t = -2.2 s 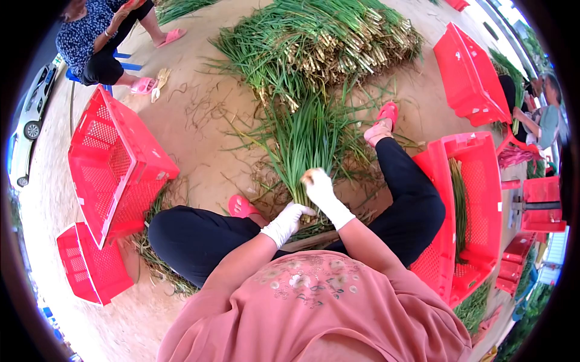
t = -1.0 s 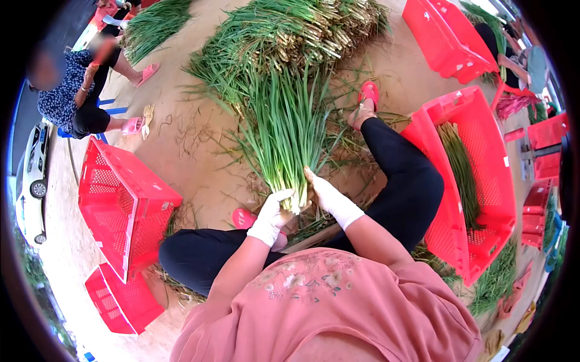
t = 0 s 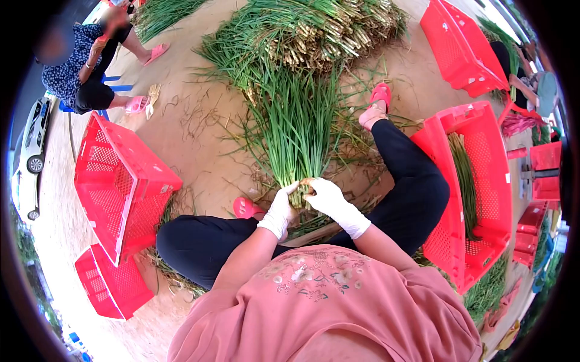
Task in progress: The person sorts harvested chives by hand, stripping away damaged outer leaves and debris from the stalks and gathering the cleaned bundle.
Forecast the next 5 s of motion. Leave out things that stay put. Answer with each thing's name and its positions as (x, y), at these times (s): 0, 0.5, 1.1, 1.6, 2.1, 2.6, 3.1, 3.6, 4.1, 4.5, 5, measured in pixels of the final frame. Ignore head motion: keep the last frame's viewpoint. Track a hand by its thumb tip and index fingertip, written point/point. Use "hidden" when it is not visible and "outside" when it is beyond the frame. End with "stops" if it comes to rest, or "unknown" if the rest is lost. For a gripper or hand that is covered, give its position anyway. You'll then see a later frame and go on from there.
bundle of green chives: (295, 140) (294, 143) (299, 138) (304, 143) (286, 126) (316, 111) (341, 93) (321, 89) (317, 105) (308, 103) (275, 98)
left hand: (296, 183)/(304, 182) (296, 183)/(302, 181) (300, 192)/(308, 186) (307, 202)/(309, 186) (294, 214)/(291, 193) (289, 208)/(279, 176) (316, 188)/(280, 139) (253, 162)/(239, 120) (240, 166)/(232, 120) (223, 158)/(227, 111) (196, 153)/(200, 106)
right hand: (305, 197)/(305, 189) (345, 151)/(341, 150) (316, 171)/(310, 178) (314, 180)/(308, 172) (310, 194)/(292, 163) (316, 171)/(288, 150) (325, 155)/(301, 135) (394, 184)/(364, 171) (357, 92)/(351, 86) (342, 104)/(340, 98) (433, 99)/(430, 103)

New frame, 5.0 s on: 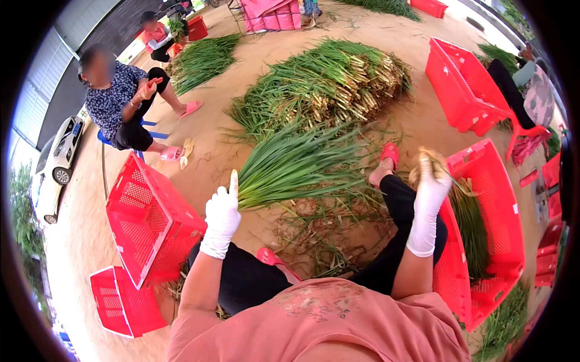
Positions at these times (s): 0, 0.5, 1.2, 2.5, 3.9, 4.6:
bundle of green chives: (290, 168) (288, 160) (300, 169) (271, 227) (251, 249) (256, 247)
left hand: (227, 207)/(232, 172) (227, 210)/(227, 174) (234, 209)/(238, 174) (207, 286)/(202, 261) (200, 296)/(192, 273) (202, 296)/(194, 273)
right hand: (412, 159)/(410, 163) (282, 189)/(278, 185) (275, 200)/(272, 200) (331, 195)/(321, 190) (313, 210)/(311, 216) (304, 221)/(305, 217)

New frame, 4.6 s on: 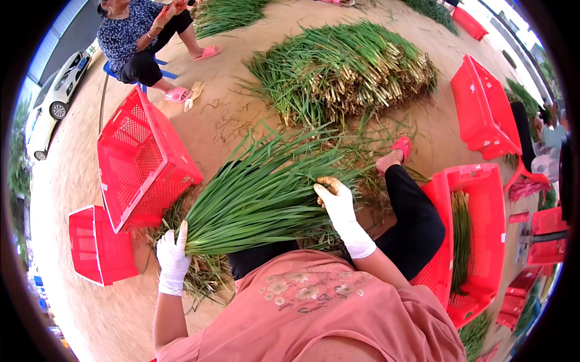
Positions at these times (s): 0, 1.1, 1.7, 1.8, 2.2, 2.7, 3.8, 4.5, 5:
bundle of green chives: (258, 204) (266, 204) (272, 198) (272, 197) (268, 196) (267, 196) (267, 196) (258, 199) (253, 201)
right hand: (316, 186)/(317, 183) (389, 177)/(395, 169) (336, 174)/(340, 168) (334, 176)/(337, 171) (382, 156)/(383, 148) (353, 154)/(354, 155) (344, 132)/(339, 130) (343, 107)/(340, 103) (324, 106)/(321, 101)

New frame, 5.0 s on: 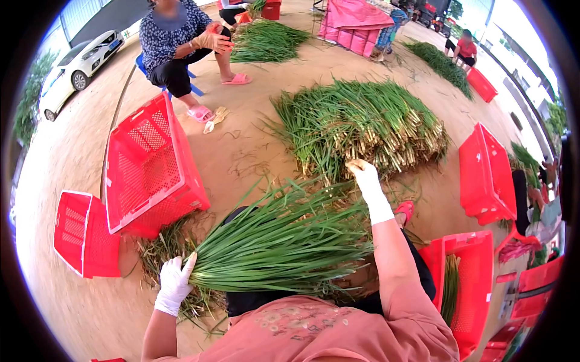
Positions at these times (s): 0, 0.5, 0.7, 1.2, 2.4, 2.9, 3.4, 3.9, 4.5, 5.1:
bundle of green chives: (270, 246) (268, 252) (267, 252) (266, 253) (285, 252) (287, 255) (286, 254) (284, 252) (289, 252) (289, 250)
right hand: (349, 167)/(347, 162) (317, 164)/(312, 162) (289, 187)/(284, 184) (289, 166)/(290, 177) (378, 164)/(378, 163) (343, 210)/(341, 208) (346, 212)/(348, 208) (376, 203)/(376, 202) (358, 214)/(359, 210) (373, 207)/(371, 207)

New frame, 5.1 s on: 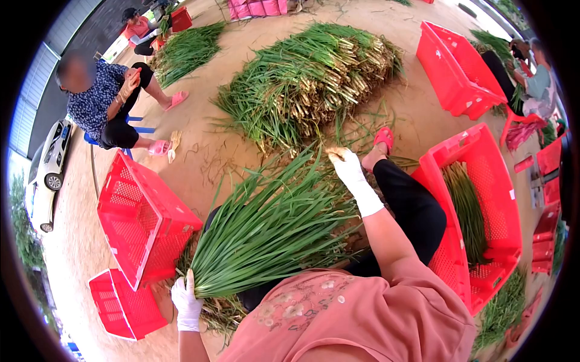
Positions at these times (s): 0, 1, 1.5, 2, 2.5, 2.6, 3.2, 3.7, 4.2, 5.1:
bundle of green chives: (261, 235) (255, 232) (256, 231) (255, 231) (255, 227) stops
left hand: (198, 291)/(189, 270) (203, 294)/(190, 274) (205, 295)/(190, 275) (205, 295)/(191, 275) (206, 296)/(190, 276) (206, 297)/(191, 276) (209, 298)/(190, 277) stops
right hand: (330, 154)/(329, 155) (328, 196)/(327, 194) (359, 170)/(362, 160) (343, 170)/(340, 171) (309, 175)/(310, 174) (305, 174)/(303, 175) (329, 163)/(324, 166) (352, 162)/(348, 171) (340, 163)/(342, 164) (347, 173)/(342, 170)

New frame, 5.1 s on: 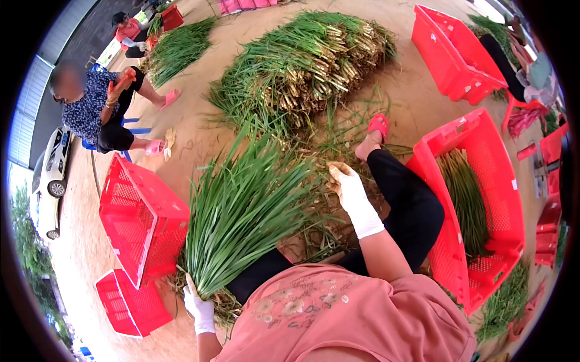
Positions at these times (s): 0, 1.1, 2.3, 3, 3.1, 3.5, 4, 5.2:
bundle of green chives: (240, 222) (238, 221) (242, 217) (239, 213) (239, 215) (231, 225) (221, 228) (234, 222)
right hand: (332, 165)/(328, 162) (306, 209)/(304, 202) (311, 197)/(312, 197) (314, 162)/(308, 164) (313, 166)/(309, 167) (301, 162)/(310, 162) (256, 190)/(257, 187) (294, 151)/(294, 142)

